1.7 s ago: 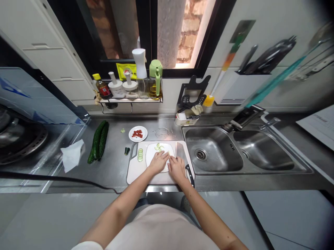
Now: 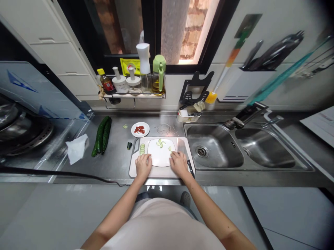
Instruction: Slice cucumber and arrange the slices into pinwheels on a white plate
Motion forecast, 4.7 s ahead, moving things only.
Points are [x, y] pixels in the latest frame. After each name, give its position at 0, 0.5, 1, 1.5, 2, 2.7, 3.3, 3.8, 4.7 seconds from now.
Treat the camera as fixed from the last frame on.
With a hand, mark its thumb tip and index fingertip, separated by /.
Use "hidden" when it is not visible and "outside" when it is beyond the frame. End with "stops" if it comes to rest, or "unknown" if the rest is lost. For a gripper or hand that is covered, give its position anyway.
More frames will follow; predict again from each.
thin cucumber slice: [142, 153] [142, 153] [142, 153] [142, 151] [157, 155] [160, 157] [159, 156] [160, 157] [168, 152]
left hand: [149, 158]/[151, 155] [143, 156]/[139, 155] [142, 155]/[141, 154] [144, 152]/[142, 149] [159, 156]/[158, 152] [160, 154]/[160, 157] [161, 158]/[158, 155] [162, 157]/[159, 154] [167, 153]/[165, 151]
right hand: [171, 158]/[170, 156] [168, 159]/[167, 157] [169, 161]/[168, 158] [166, 159]/[164, 155] [160, 155]/[158, 156] [162, 157]/[161, 158] [162, 159]/[162, 161] [163, 158]/[163, 160] [171, 151]/[170, 152]

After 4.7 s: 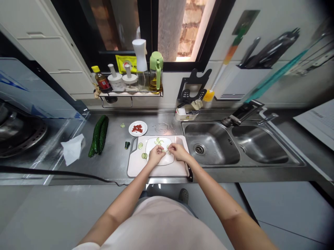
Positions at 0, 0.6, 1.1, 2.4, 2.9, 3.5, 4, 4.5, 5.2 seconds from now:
left hand: [165, 152]/[163, 149] [165, 150]/[165, 149] [165, 150]/[166, 149] [168, 148]/[166, 149] [168, 148]/[166, 149] [168, 148]/[166, 148] [167, 148]/[167, 149] [151, 154]/[153, 151] [145, 162]/[145, 151]

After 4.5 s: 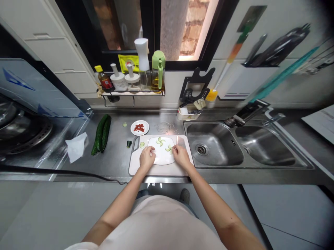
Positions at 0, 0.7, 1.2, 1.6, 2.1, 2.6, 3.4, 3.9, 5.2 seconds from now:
round dark-rimmed cucumber slice: [146, 155] [146, 155] [146, 157] hidden hidden hidden [141, 148] stops
thin cucumber slice: hidden hidden hidden hidden [142, 145] [141, 146] [159, 156] [159, 159] [158, 154]
left hand: [152, 153]/[154, 150] [146, 161]/[147, 150] [146, 156]/[146, 154] unknown
right hand: [174, 149]/[172, 149] [172, 152]/[171, 153] [172, 153]/[171, 154] [173, 153]/[171, 154] [171, 156]/[169, 157] [164, 163]/[163, 165] [160, 160]/[158, 159] [161, 160]/[161, 160] [162, 154]/[160, 155]

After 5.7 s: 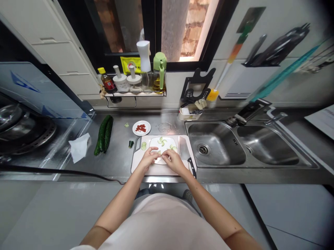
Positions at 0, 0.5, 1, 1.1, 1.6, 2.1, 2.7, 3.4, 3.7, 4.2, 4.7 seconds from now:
left hand: [161, 154]/[158, 149] [164, 154]/[162, 148] [161, 155]/[160, 151] [161, 156]/[160, 151] [160, 157]/[161, 153] stops

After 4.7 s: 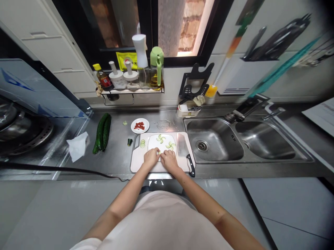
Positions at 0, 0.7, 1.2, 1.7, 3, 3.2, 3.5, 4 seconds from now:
thin cucumber slice: hidden hidden hidden [142, 145] [158, 140] stops
left hand: [159, 154]/[159, 152] [154, 152]/[155, 150] [140, 150]/[140, 149] [141, 147]/[140, 146] [158, 141]/[156, 140] [160, 141]/[157, 139] [155, 138]/[158, 139] [158, 141]/[156, 136]
right hand: [162, 157]/[161, 157] [172, 153]/[170, 153] [175, 155]/[173, 155] [174, 155]/[172, 156] [161, 142]/[159, 140] [161, 141]/[160, 141] [162, 140]/[160, 141] [162, 143]/[159, 144]

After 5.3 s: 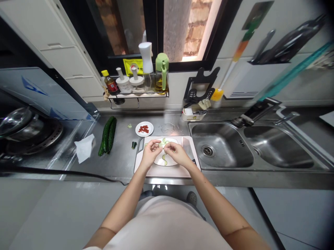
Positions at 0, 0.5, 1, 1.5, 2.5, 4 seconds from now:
thin cucumber slice: [162, 146] [162, 146] [163, 156] [163, 157] stops
left hand: [163, 148]/[161, 142] [163, 147]/[159, 144] [161, 155]/[160, 154] [160, 158]/[160, 160] [162, 159]/[161, 159] [163, 162]/[165, 161]
right hand: [165, 148]/[165, 150] [165, 148]/[165, 149] [166, 154]/[166, 153] [166, 157]/[166, 157] [167, 156]/[166, 157] [168, 159]/[167, 161]

